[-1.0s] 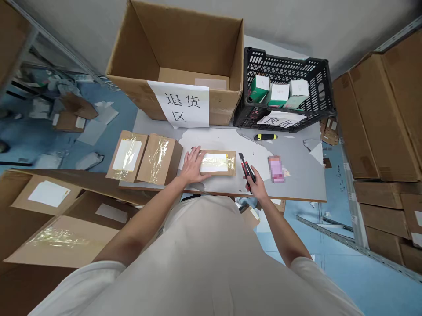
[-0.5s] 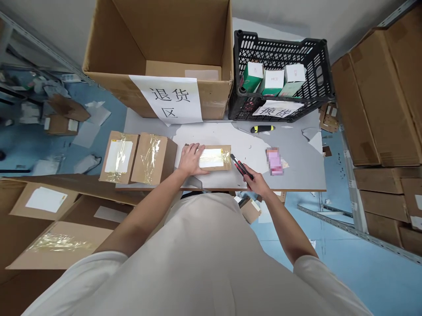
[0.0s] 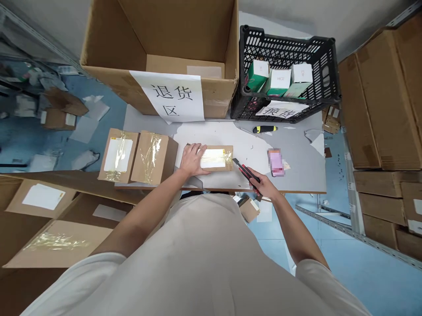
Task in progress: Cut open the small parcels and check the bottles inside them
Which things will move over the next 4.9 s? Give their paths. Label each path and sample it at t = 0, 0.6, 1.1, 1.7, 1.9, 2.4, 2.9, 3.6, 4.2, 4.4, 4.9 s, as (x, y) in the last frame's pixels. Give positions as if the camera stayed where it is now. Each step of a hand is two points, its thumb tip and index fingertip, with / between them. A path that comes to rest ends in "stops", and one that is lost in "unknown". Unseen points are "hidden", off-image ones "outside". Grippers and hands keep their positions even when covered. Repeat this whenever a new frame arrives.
red and black utility knife: (247, 173) (246, 178) (240, 162) (239, 157) (239, 159) (240, 165) (241, 151) (211, 159) (218, 159) (225, 160) (254, 164)
left hand: (209, 172)/(206, 146) (209, 173)/(206, 146) (200, 176)/(184, 155) (194, 159)/(195, 161) (193, 162)/(194, 160) (195, 174)/(194, 169) (200, 168)/(200, 162) (200, 172)/(208, 167) (200, 170)/(208, 165) stops
right hand: (249, 179)/(246, 167) (251, 185)/(249, 174) (240, 163)/(237, 161) (239, 160)/(237, 158) (239, 162)/(237, 160) (240, 169)/(239, 168) (240, 159)/(239, 151) (213, 162)/(205, 154) (228, 161)/(215, 155) (235, 163)/(222, 157) (269, 170)/(254, 161)

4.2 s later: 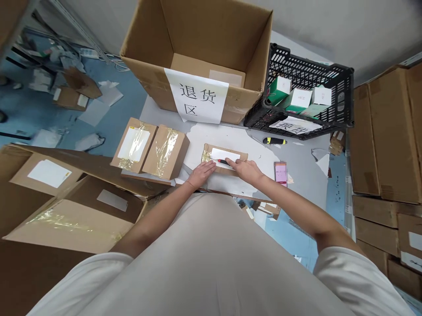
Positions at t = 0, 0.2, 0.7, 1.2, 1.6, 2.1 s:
red and black utility knife: (229, 163) (236, 165) (263, 174) (259, 179) stops
left hand: (210, 172)/(218, 168) (210, 171)/(217, 168) (213, 172)/(219, 169) (224, 178)/(227, 153) (226, 174)/(228, 149) (226, 172)/(227, 148)
right hand: (239, 167)/(227, 159) (246, 169)/(234, 162) (277, 182)/(263, 171) (260, 185)/(261, 175) (260, 186)/(258, 174) (260, 181)/(259, 171)

